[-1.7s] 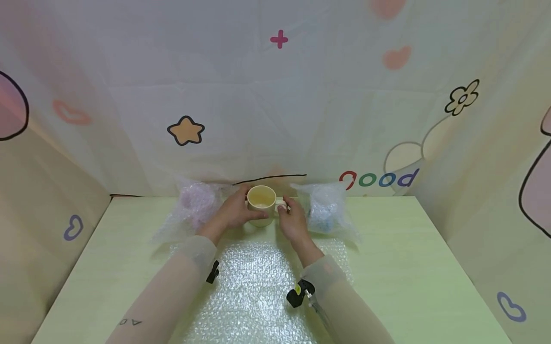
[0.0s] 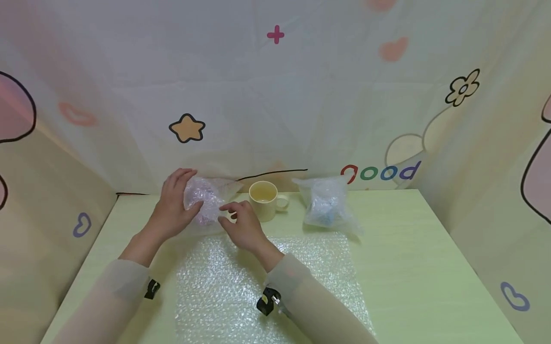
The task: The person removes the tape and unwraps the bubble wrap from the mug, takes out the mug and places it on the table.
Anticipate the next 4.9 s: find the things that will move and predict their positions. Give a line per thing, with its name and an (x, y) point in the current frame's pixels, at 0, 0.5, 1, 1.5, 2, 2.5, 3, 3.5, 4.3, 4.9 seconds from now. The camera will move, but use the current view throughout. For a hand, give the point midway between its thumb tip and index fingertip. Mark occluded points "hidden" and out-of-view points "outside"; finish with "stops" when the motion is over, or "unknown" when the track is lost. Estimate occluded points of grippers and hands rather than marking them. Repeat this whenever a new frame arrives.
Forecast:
pink mug: (202, 203) (202, 202) (202, 200) (202, 200) (202, 200) (201, 201) (201, 199) (197, 199) (211, 217) (244, 244)
bubble wrap sheet: (202, 205) (200, 206) (199, 206) (199, 205) (199, 205) (199, 204) (198, 203) (195, 203) (209, 226) (244, 255)
left hand: (208, 187) (191, 190) unknown
right hand: (226, 211) (228, 198) (226, 193) (221, 194) (221, 194) (222, 194) (222, 190) (219, 190) (236, 209) (267, 229)

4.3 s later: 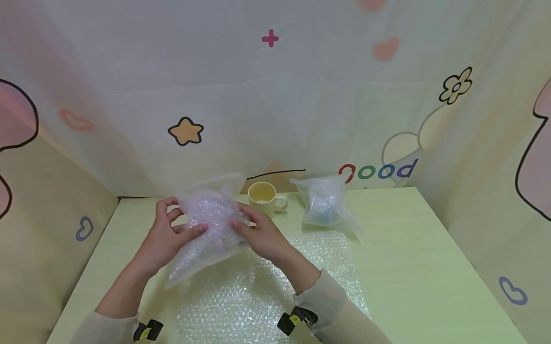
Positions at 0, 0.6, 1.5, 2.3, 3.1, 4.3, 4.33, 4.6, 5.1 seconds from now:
pink mug: (210, 217) (243, 243) (269, 270) (273, 280) (268, 281) stops
bubble wrap sheet: (208, 225) (242, 252) (271, 277) (274, 284) (268, 281) (260, 283) (260, 283) (260, 285) (262, 287)
left hand: (202, 211) (226, 239) (254, 278) (257, 288) (242, 262) (219, 245) (218, 246) (216, 248) (214, 249)
right hand: (235, 209) (266, 228) (285, 244) (285, 252) (287, 249) (293, 278) (294, 279) (301, 280) (318, 278)

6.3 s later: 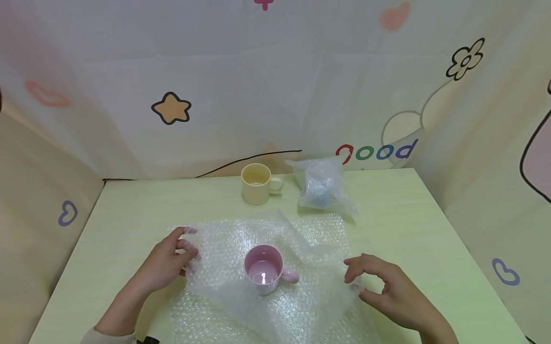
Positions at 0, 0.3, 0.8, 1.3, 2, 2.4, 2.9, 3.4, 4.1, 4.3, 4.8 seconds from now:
left hand: (206, 236) (205, 237) (204, 238) (198, 232) (226, 248) (228, 253) (229, 259) (228, 263) stops
right hand: (352, 277) (356, 280) (358, 284) (362, 287) (340, 280) (325, 282) (323, 286) (321, 291) (321, 295) stops

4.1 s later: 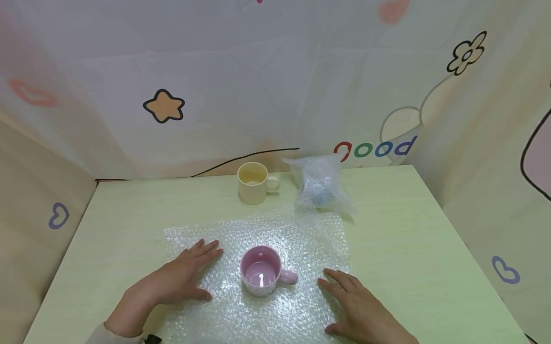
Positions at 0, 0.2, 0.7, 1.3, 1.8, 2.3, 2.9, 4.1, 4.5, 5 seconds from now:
right hand: (320, 296) (319, 297) (318, 296) (317, 296) (318, 295) (321, 293) (312, 243) (294, 233) stops

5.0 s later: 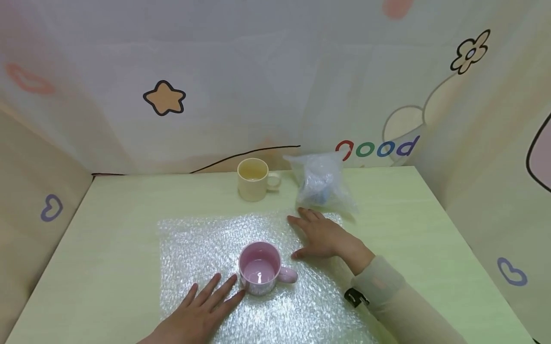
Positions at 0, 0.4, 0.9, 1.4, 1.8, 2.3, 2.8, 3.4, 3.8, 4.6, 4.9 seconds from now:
left hand: (248, 311) (246, 312) (240, 308) (243, 267) (262, 261) (266, 265) stops
right hand: (293, 232) (293, 232) (297, 232) (299, 247) (288, 274) stops

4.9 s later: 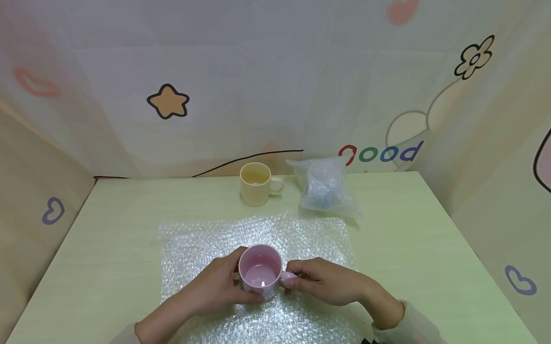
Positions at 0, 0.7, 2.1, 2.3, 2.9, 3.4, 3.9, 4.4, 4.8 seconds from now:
pink mug: (260, 270) (260, 266) (221, 209) (216, 202) (201, 192) (197, 187) stops
left hand: (266, 272) (266, 267) (232, 210) (227, 204) (211, 190) (208, 185) stops
right hand: (289, 280) (290, 275) (248, 210) (245, 203) (238, 196) (233, 194) stops

